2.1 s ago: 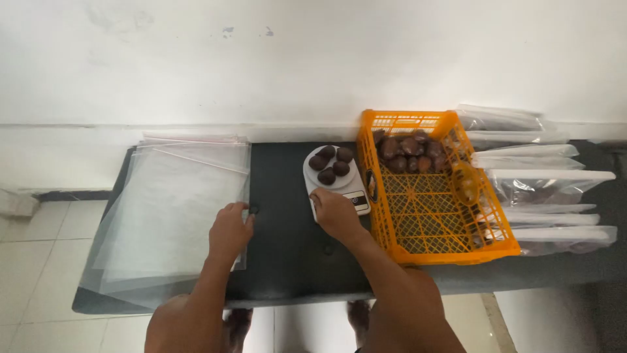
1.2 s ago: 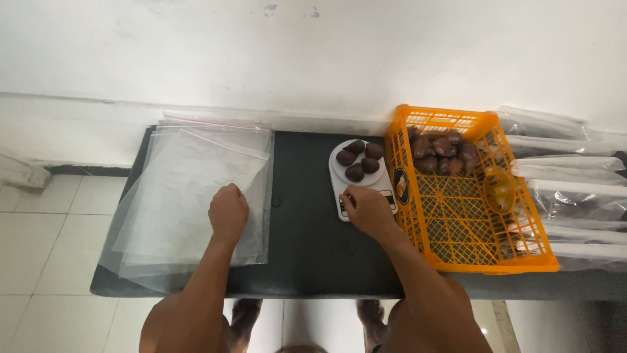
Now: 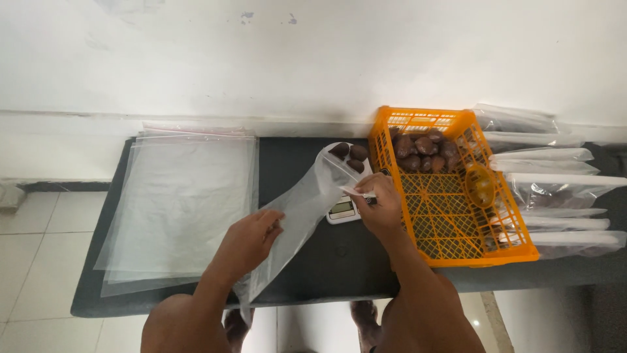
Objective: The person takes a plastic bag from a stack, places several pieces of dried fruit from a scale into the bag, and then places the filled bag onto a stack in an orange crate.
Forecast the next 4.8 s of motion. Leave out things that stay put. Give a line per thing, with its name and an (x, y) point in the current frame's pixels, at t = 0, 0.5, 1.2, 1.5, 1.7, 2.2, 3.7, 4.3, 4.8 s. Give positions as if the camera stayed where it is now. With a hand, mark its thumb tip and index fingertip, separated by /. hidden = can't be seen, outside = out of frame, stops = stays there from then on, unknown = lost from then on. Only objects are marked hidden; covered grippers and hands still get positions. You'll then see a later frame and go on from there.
clear plastic zip bag: (294, 218) (280, 195) (297, 187) (283, 196) (286, 196) (271, 202) (289, 193) (293, 195) (307, 197)
left hand: (278, 230)/(281, 219) (219, 190)/(233, 185) (304, 226)/(301, 211) (282, 221)/(287, 208) (277, 226)/(286, 216) (206, 221)/(201, 217) (226, 207)/(219, 204) (231, 205)/(227, 198) (261, 209)/(262, 222)
right hand: (347, 188)/(356, 195) (328, 204)/(336, 209) (323, 195)/(328, 198) (314, 225)/(322, 178) (324, 204)/(324, 200) (328, 204)/(338, 198) (357, 190)/(360, 186) (355, 187)/(359, 185) (373, 188)/(373, 186)

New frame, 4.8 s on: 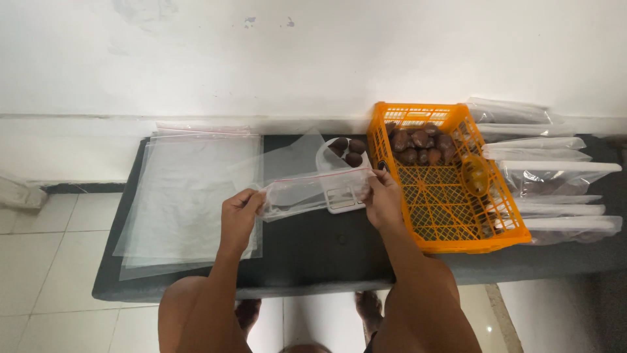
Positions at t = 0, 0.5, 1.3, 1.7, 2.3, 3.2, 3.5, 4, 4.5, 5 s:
left hand: (264, 195)/(265, 206) (252, 197)/(250, 199) (248, 191)/(244, 180) (260, 198)/(260, 197) (258, 202)/(248, 192) (248, 197)/(240, 184) (244, 190)/(239, 184) (247, 189)/(243, 185) (242, 192)/(240, 188) (242, 191)/(238, 185)
right hand: (369, 177)/(369, 174) (368, 171)/(371, 185) (371, 177)/(373, 166) (377, 175)/(374, 171) (364, 192)/(364, 179) (365, 183)/(369, 169) (368, 174)/(370, 166) (378, 177)/(372, 168) (371, 179)/(374, 169) (370, 177)/(369, 168)

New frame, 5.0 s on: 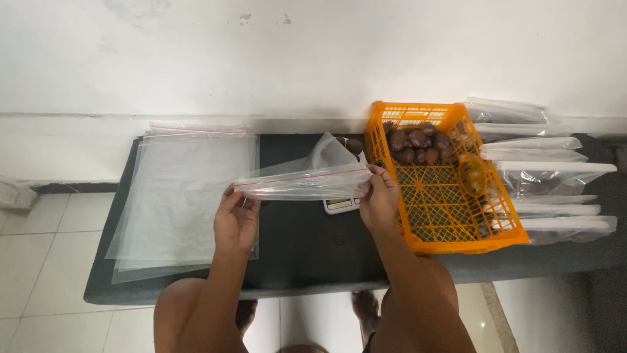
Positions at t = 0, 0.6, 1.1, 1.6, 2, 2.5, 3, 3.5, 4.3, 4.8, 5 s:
clear plastic zip bag: (306, 178) (312, 190) (299, 178) (313, 185) (314, 197) (315, 184) (307, 211) (302, 197) (303, 202) (311, 221) (310, 221)
left hand: (238, 192)/(234, 186) (245, 194)/(246, 197) (233, 195)/(223, 188) (252, 199)/(251, 195) (250, 197)/(247, 208) (239, 199)/(234, 189) (231, 232)/(227, 224) (234, 198)/(238, 202) (228, 224)/(222, 212) (251, 230)/(246, 234) (250, 222)/(244, 239)
right hand: (368, 178)/(367, 169) (384, 181)/(385, 185) (366, 177)/(362, 167) (374, 177)/(375, 167) (380, 177)/(379, 175) (391, 180)/(390, 169) (387, 210)/(390, 199) (373, 180)/(379, 207) (376, 198)/(375, 181) (374, 203)/(377, 193) (371, 203)/(365, 201)

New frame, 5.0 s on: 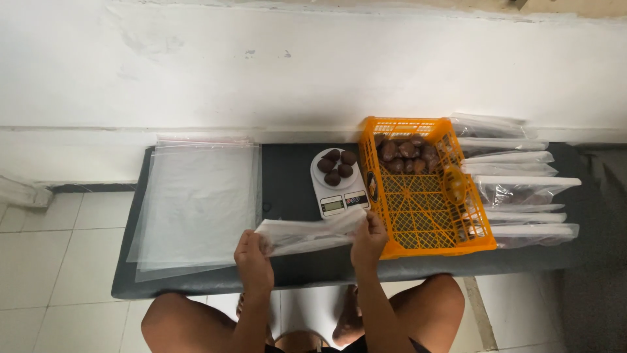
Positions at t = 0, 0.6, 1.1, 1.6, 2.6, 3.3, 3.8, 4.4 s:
clear plastic zip bag: (310, 233) (304, 227) (316, 222) (305, 228) (295, 235) (304, 221) (311, 240) (299, 220)
left hand: (259, 234)/(254, 250) (253, 232)/(250, 225) (255, 237)/(257, 229) (251, 240)/(247, 237) (245, 240)/(240, 234) (241, 241)/(238, 230) (265, 238)/(263, 252) (244, 235)/(244, 228)
right hand: (362, 216)/(357, 214) (354, 223)/(358, 216) (376, 220)/(381, 208) (360, 225)/(364, 218) (351, 245)/(351, 232) (364, 219)/(367, 209) (361, 224)/(358, 236) (366, 225)/(368, 211)

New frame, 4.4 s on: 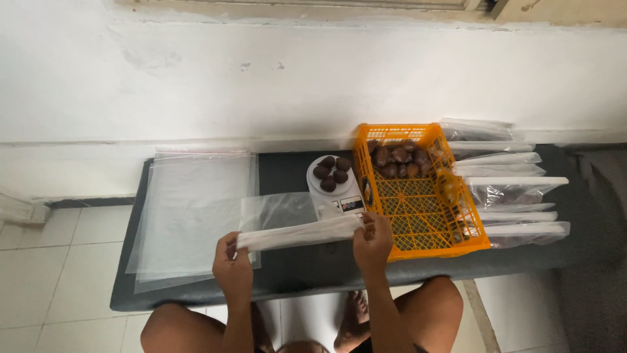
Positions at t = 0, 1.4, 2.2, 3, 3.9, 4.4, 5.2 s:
clear plastic zip bag: (296, 226) (315, 242) (305, 248) (305, 262) (306, 252) stops
left hand: (242, 242)/(242, 234) (288, 272)/(288, 263) (299, 261)/(290, 263) (285, 271)/(287, 245) (301, 260)/(299, 249) (299, 251)/(297, 245) (255, 267)/(256, 243)
right hand: (361, 228)/(363, 215) (360, 236)/(358, 235) (308, 266)/(301, 263) (304, 286)/(314, 251) (310, 262)/(308, 245) (315, 245)/(312, 233) (331, 199)/(323, 191)

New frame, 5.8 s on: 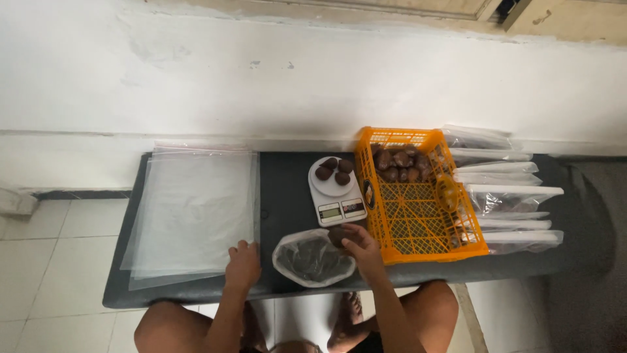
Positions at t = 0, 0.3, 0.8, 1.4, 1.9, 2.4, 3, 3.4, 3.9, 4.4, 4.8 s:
dark brown dried fruit: (337, 236) (317, 261) (297, 257) stops
dark brown dried fruit: (342, 178) (342, 178) (342, 178) (342, 178) (343, 190) (331, 252) (310, 257) (311, 250) stops
dark brown dried fruit: (323, 173) (323, 173) (323, 173) (323, 173) (323, 173) (323, 173) (323, 173) (323, 173) (325, 174) (339, 190) (337, 253)
left hand: (256, 263)/(255, 252) (268, 243)/(263, 238) (289, 255)/(283, 249) (266, 252)/(267, 243) (271, 257)/(265, 242) (273, 258)/(267, 243) stops
right hand: (344, 241)/(342, 227) (317, 270)/(313, 254) (304, 260)/(298, 249) (332, 201)/(336, 189) (340, 195)/(342, 184) (332, 258)/(328, 246) (318, 276)/(306, 266) (331, 250)/(323, 240) (322, 193)/(317, 171) (340, 196)/(336, 186) (345, 263)/(332, 250)

